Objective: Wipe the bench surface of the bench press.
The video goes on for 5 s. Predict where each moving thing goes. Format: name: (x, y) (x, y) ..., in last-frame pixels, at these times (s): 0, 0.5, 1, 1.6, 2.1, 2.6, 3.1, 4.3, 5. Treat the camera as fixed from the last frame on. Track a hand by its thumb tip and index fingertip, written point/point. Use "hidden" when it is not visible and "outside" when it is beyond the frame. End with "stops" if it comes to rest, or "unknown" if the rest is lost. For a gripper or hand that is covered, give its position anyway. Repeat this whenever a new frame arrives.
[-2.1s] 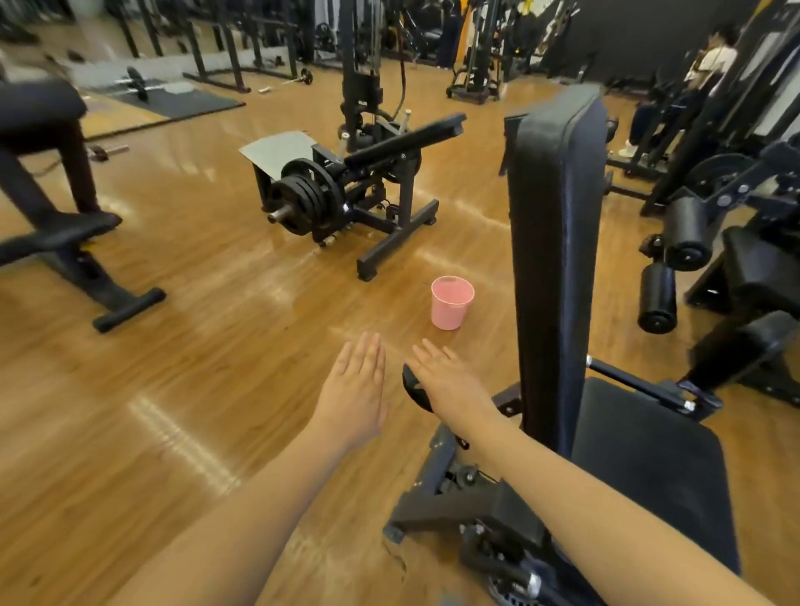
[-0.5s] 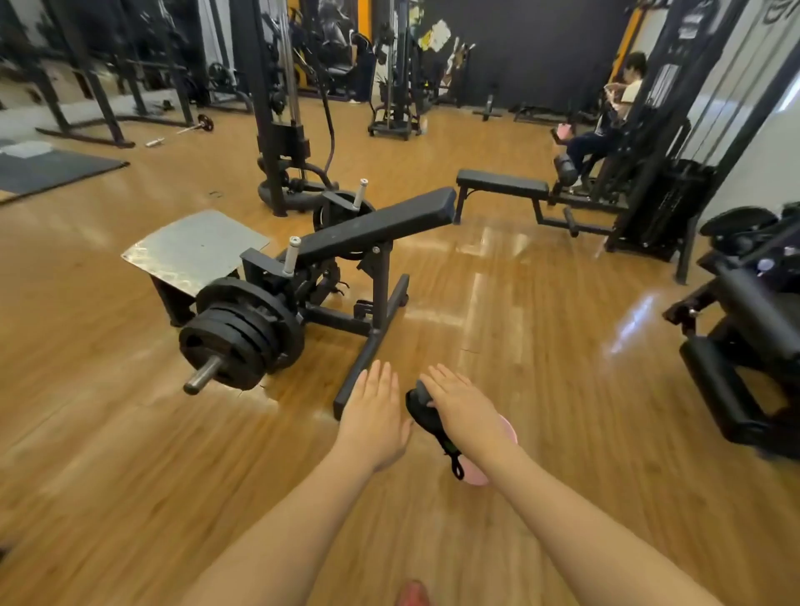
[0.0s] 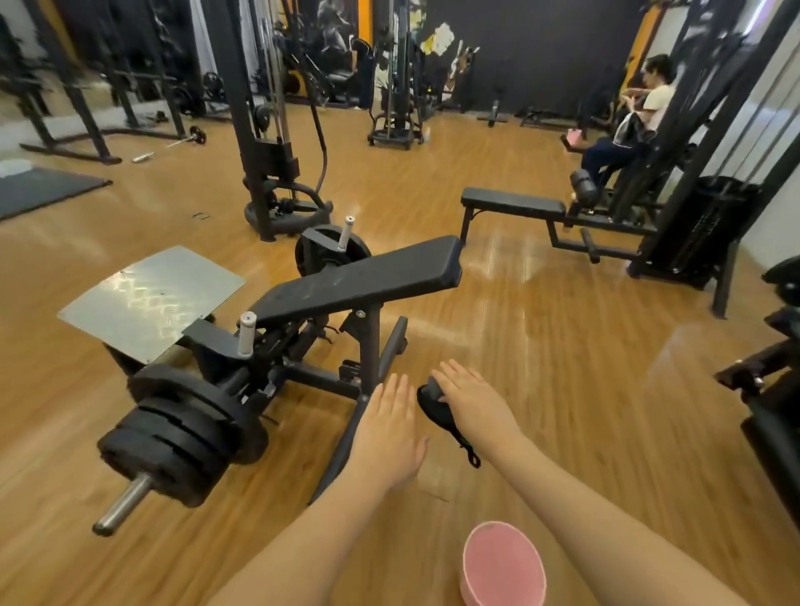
dark gray cleaning cloth with loop: (436, 405) (443, 272) (436, 251) (440, 253) (447, 240) (449, 243) (443, 260) (431, 256) (437, 243)
left hand: (432, 424)/(414, 374) (423, 278)/(413, 254) (429, 256)/(421, 239) (433, 257)/(428, 253) (433, 258)/(428, 251) (433, 260)/(428, 253) (432, 259)/(428, 253) (410, 269)/(410, 262) (412, 272)/(410, 260)
right hand: (446, 389)/(431, 355) (449, 259)/(440, 240) (440, 253)/(430, 241) (445, 258)/(438, 249) (445, 242)/(444, 234) (451, 244)/(449, 236) (447, 266)/(443, 251) (433, 254)/(430, 245) (441, 244)/(435, 238)

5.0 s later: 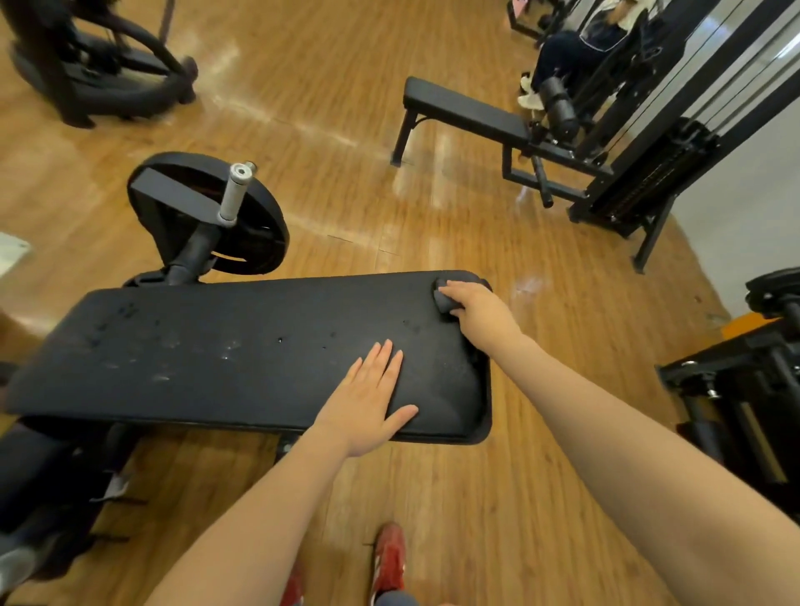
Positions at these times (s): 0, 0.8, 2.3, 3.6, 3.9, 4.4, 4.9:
dark gray cleaning cloth with loop: (446, 299) (446, 282) (425, 332) (426, 315) (425, 292) (367, 413) (427, 284)
left hand: (416, 402)/(399, 345) (399, 401)/(367, 352) (389, 417)/(365, 359) (389, 417)/(360, 360) (384, 417)/(329, 366) (381, 431)/(334, 369) (377, 437)/(334, 371)
right hand: (457, 306)/(442, 283) (463, 291)/(437, 274) (433, 341)/(417, 309) (435, 320)/(414, 300) (421, 298)/(415, 272) (380, 424)/(348, 400) (430, 283)/(419, 270)

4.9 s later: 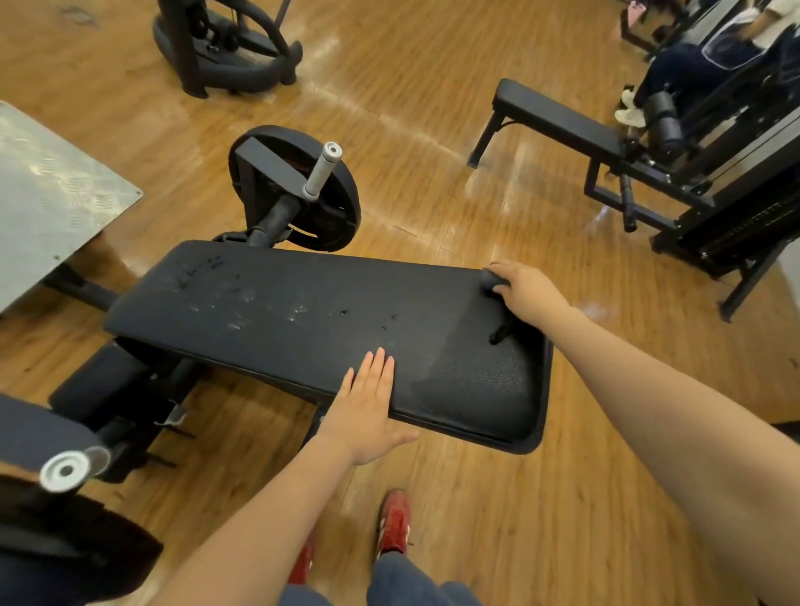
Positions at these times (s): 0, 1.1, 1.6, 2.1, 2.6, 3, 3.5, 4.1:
dark gray cleaning cloth with loop: (495, 284) (483, 285) (401, 398) (448, 288) (393, 364) (388, 370) (442, 281) (430, 285)
left hand: (421, 423)/(390, 351) (388, 409)/(346, 355) (385, 418)/(347, 357) (381, 418)/(348, 355) (380, 420)/(346, 356) (382, 420)/(344, 356) (380, 420)/(348, 359) (389, 401)/(325, 363)
right hand: (500, 283)/(490, 268) (485, 284)/(482, 272) (408, 403)/(378, 377) (452, 291)/(444, 278) (405, 360)/(372, 340) (391, 373)/(371, 345) (449, 283)/(440, 267) (449, 286)/(420, 271)

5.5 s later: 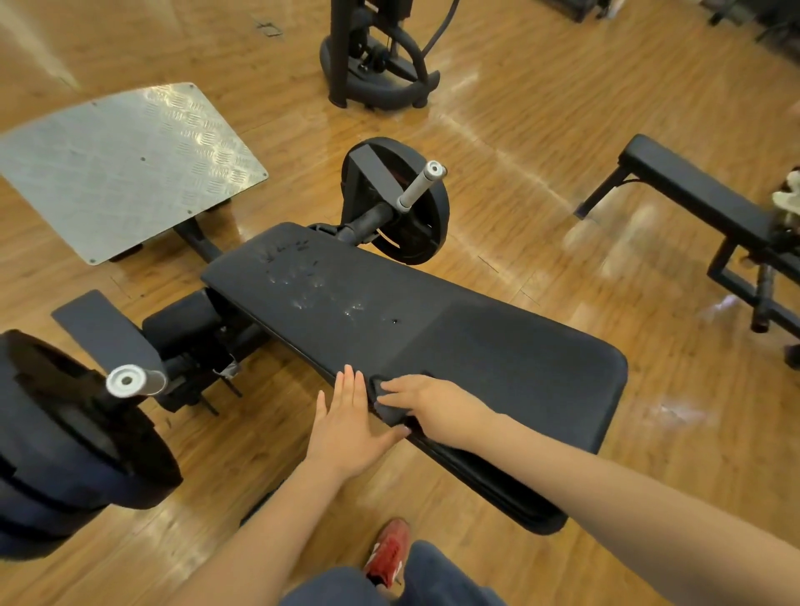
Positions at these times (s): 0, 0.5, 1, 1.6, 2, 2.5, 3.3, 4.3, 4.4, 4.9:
dark gray cleaning cloth with loop: (390, 400) (447, 345) (517, 319) (444, 388) (442, 332) (459, 320) (459, 298) (373, 354) (375, 370) (389, 323)
left hand: (405, 418)/(360, 364) (404, 425)/(362, 366) (403, 427)/(363, 367) (400, 429)/(362, 365) (401, 430)/(362, 366) (400, 425)/(359, 365) (418, 410)/(351, 368) (361, 403)/(326, 343) stops
right hand: (406, 407)/(374, 384) (462, 352)/(438, 332) (540, 327)/(509, 310) (473, 392)/(432, 373) (459, 340)/(435, 319) (483, 323)/(452, 307) (474, 304)/(455, 285) (384, 371)/(370, 343) (391, 411)/(367, 375) (396, 326)/(384, 302)

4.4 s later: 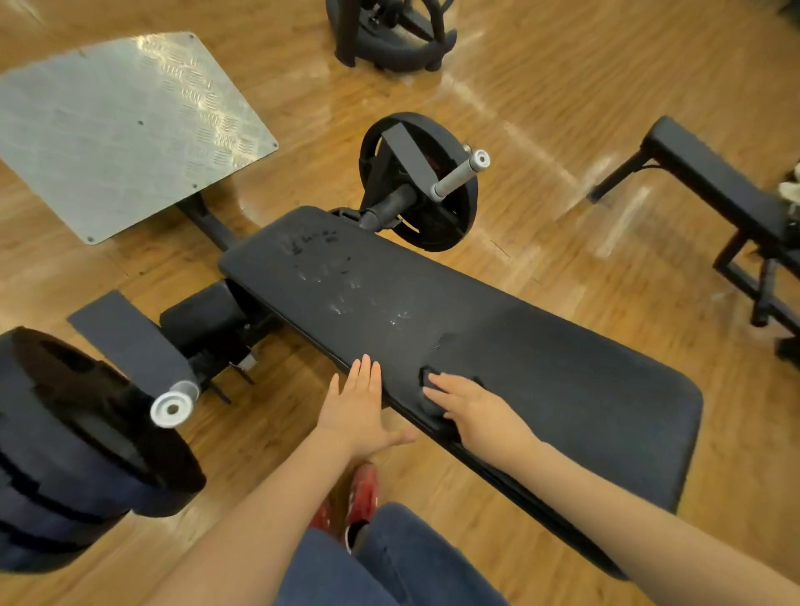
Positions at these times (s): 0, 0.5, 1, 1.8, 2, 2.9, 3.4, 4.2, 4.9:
dark gray cleaning cloth with loop: (432, 391) (444, 338) (521, 303) (392, 383) (410, 390) (399, 349) (383, 369) (404, 333) (365, 361)
left hand: (415, 429)/(375, 356) (415, 430)/(374, 356) (416, 419)/(372, 355) (425, 416)/(367, 356) (425, 415)/(365, 355) (421, 410)/(361, 352) (421, 412)/(358, 355) (420, 412)/(351, 362) (387, 396)/(333, 334)
right hand: (450, 436)/(424, 396) (453, 343)/(438, 315) (533, 308)/(518, 291) (406, 383)/(376, 373) (431, 385)/(397, 383) (402, 351)/(381, 336) (394, 374)/(366, 358) (418, 332)/(397, 323) (386, 376)/(362, 360)

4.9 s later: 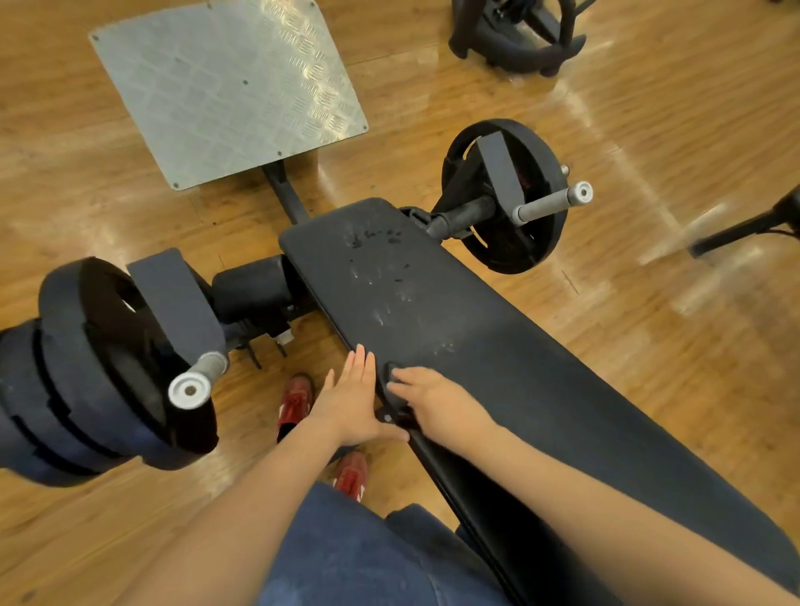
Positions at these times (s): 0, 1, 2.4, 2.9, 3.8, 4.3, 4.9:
dark gray cleaning cloth with loop: (395, 386) (438, 356) (480, 306) (481, 305) (368, 342) (377, 316) (396, 312)
left hand: (408, 432)/(370, 347) (409, 427)/(371, 346) (414, 409)/(370, 341) (412, 404)/(360, 336) (383, 383)/(335, 323) (390, 387)/(341, 322) (390, 387)/(344, 323)
right hand: (413, 410)/(392, 385) (455, 362)/(431, 334) (497, 323)/(480, 299) (497, 325)/(475, 296) (388, 352)/(358, 329) (387, 336)/(366, 309) (400, 331)/(384, 307)

